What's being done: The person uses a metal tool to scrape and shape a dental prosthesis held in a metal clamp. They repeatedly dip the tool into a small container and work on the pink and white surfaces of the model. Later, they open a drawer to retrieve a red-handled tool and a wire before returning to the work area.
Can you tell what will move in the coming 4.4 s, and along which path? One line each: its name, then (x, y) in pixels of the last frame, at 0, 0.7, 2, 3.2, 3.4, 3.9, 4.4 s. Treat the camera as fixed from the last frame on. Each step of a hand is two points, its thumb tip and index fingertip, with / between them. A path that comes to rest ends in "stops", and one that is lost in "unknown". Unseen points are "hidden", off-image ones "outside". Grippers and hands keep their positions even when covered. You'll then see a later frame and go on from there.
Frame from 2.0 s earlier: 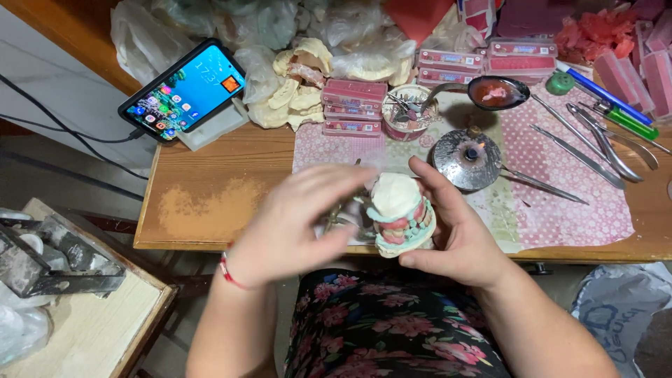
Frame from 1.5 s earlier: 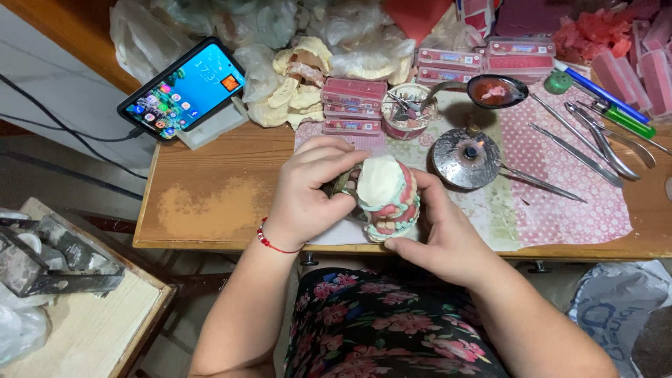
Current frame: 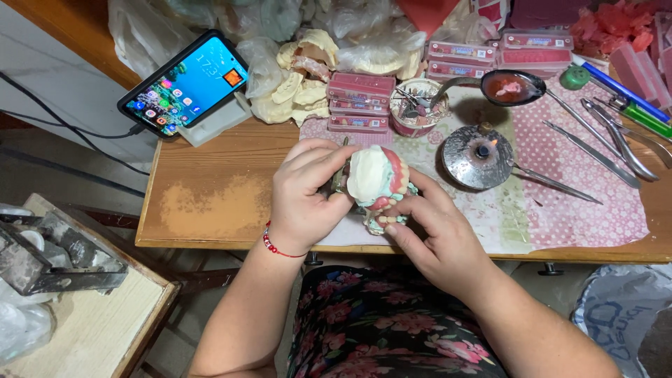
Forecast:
dental model in metal articulator clamp: (376, 189) (381, 207) (388, 218) (404, 183) (404, 182) (401, 183) (399, 183)
metal wax carving tool: (554, 184) (554, 184) (554, 184) (561, 165) stops
left hand: (352, 176)/(359, 151) (337, 191)/(373, 153) (391, 285)/(343, 236) (419, 243)/(370, 214) (418, 239)/(369, 215) (416, 235)/(369, 220) (414, 236)/(364, 223)
right hand: (389, 225)/(387, 214) (389, 257)/(423, 163) (426, 250)/(441, 178) (575, 159)/(550, 157) (577, 161)/(554, 160) (573, 163)/(555, 159) (572, 164)/(554, 161)

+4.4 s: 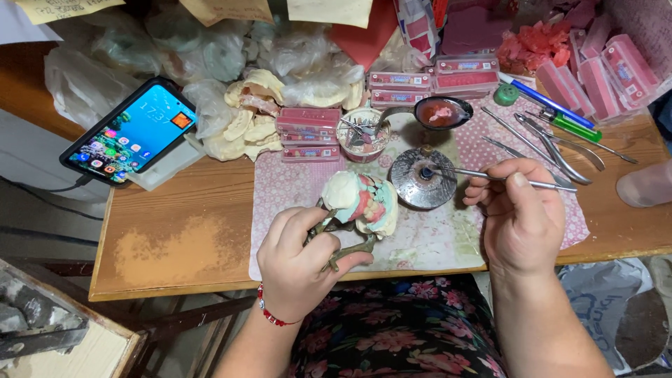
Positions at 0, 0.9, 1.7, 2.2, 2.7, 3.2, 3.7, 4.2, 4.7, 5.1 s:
metal wax carving tool: (506, 180) (508, 180) (453, 232) (462, 228) (527, 142) (503, 197) (453, 234) (448, 238) (446, 252) (440, 259)
right hand: (512, 175)/(498, 172) (516, 174)/(500, 174) (465, 243)/(446, 231) (475, 235)/(458, 225) (528, 129)/(505, 128) (523, 190)/(495, 189) (464, 242)/(443, 229) (455, 250)/(436, 234) (453, 271)/(434, 249) (444, 279)/(425, 255)

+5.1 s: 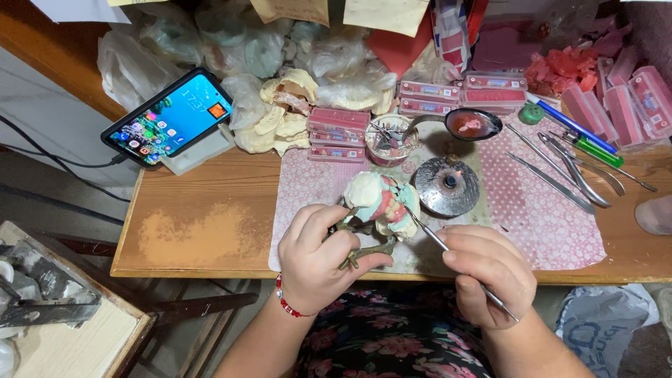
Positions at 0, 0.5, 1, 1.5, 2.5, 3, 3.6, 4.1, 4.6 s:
metal wax carving tool: (462, 262) (466, 264) (533, 204) (528, 186) (522, 188) (522, 189) (525, 187) (477, 214) (476, 214)
right hand: (466, 282)/(447, 257) (473, 282)/(452, 256) (546, 200)/(519, 194) (544, 178)/(516, 177) (542, 181)/(514, 179) (544, 178)/(512, 180) (545, 178)/(516, 179) (503, 205)/(480, 205) (494, 205)/(477, 207)

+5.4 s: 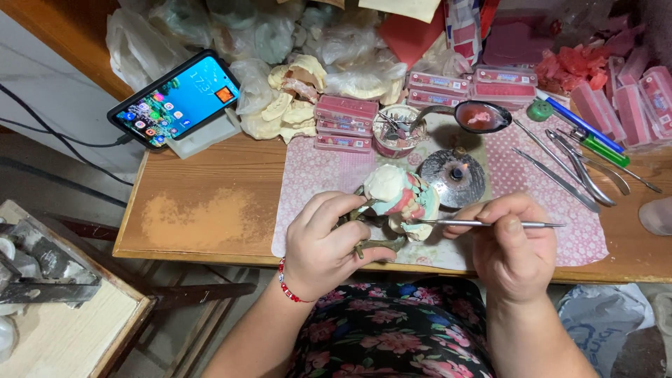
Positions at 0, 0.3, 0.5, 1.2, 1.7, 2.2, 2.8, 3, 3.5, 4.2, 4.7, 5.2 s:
dental model in metal articulator clamp: (394, 207) (396, 209) (399, 211) (400, 214) (400, 210) (402, 211) (405, 211) (404, 211) (411, 221) (409, 227) (408, 226) (400, 218)
metal wax carving tool: (489, 223) (498, 209) (499, 210) (526, 190) (536, 181) (533, 182) (538, 185) (536, 184) (503, 217) (495, 216) (501, 217) (494, 287)
left hand: (396, 259)/(359, 236) (393, 263)/(361, 237) (394, 266)/(361, 238) (395, 268)/(363, 239) (394, 264)/(362, 240) (398, 267)/(364, 241) (399, 269)/(366, 243) (400, 269)/(366, 241) (400, 281)/(370, 247) (395, 285)/(367, 249) (395, 286)/(367, 248) (396, 276)/(362, 243)
right hand: (504, 218)/(485, 219) (519, 201)/(503, 197) (514, 205)/(497, 203) (562, 176)/(527, 183) (552, 172)/(522, 171) (553, 174)/(522, 175) (553, 176)/(523, 176) (554, 176)/(524, 176) (527, 201)/(503, 209) (516, 204)/(497, 208) (530, 203)/(504, 209) (491, 298)/(473, 267)

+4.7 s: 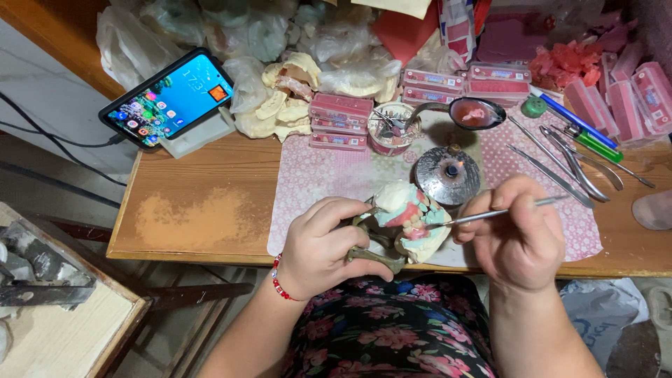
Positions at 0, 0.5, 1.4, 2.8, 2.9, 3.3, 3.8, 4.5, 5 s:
dental model in metal articulator clamp: (403, 223) (395, 214) (396, 216) (395, 211) (391, 206) stops
metal wax carving tool: (496, 212) (488, 281) (501, 263) (576, 169) (560, 151) (559, 152) (496, 215) (482, 235) (485, 247)
left hand: (390, 282)/(362, 245) (392, 272)/(357, 240) (392, 273)/(358, 241) (390, 258)/(364, 236) (390, 257)/(363, 235) (389, 251)/(365, 231) stops
right hand: (524, 198)/(499, 205) (485, 293)/(468, 262) (512, 273)/(490, 254) (579, 151)/(556, 153) (570, 138)/(542, 138) (567, 140)/(542, 140) (519, 209)/(491, 208) (492, 240)/(474, 231) (491, 252)/(470, 240)

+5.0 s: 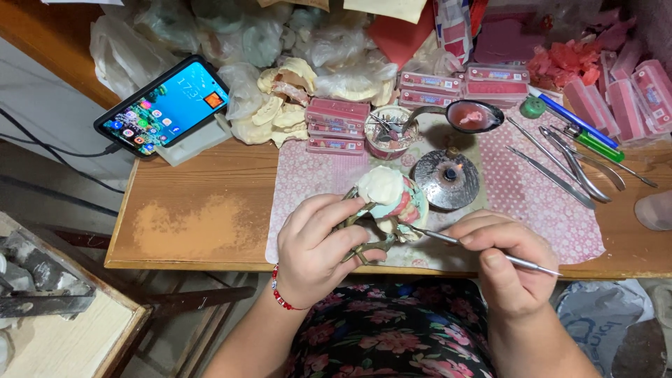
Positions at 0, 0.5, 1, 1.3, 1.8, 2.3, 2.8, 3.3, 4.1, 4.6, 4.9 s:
dental model in metal articulator clamp: (386, 207) (391, 208) (393, 209) (393, 209) (394, 210) (396, 213) (401, 217) (407, 224) (403, 222) (398, 214) (397, 214)
metal wax carving tool: (483, 250) (492, 230) (483, 237) (497, 237) (501, 238) (498, 224) (526, 215) (505, 208) (590, 161) (572, 150) (585, 154)
left hand: (384, 255)/(364, 235) (389, 258)/(364, 240) (390, 259)/(366, 239) (392, 260)/(368, 240) (393, 260)/(366, 239) (392, 267)/(366, 242) stops
right hand: (489, 255)/(468, 244) (506, 228)/(484, 227) (498, 238)/(474, 236) (512, 239)/(487, 232) (518, 239)/(493, 234) (521, 221)/(500, 214) (544, 201)/(521, 210) (523, 192)/(502, 202) (603, 148)/(579, 151) (575, 140)/(564, 139) (595, 144)/(573, 140)

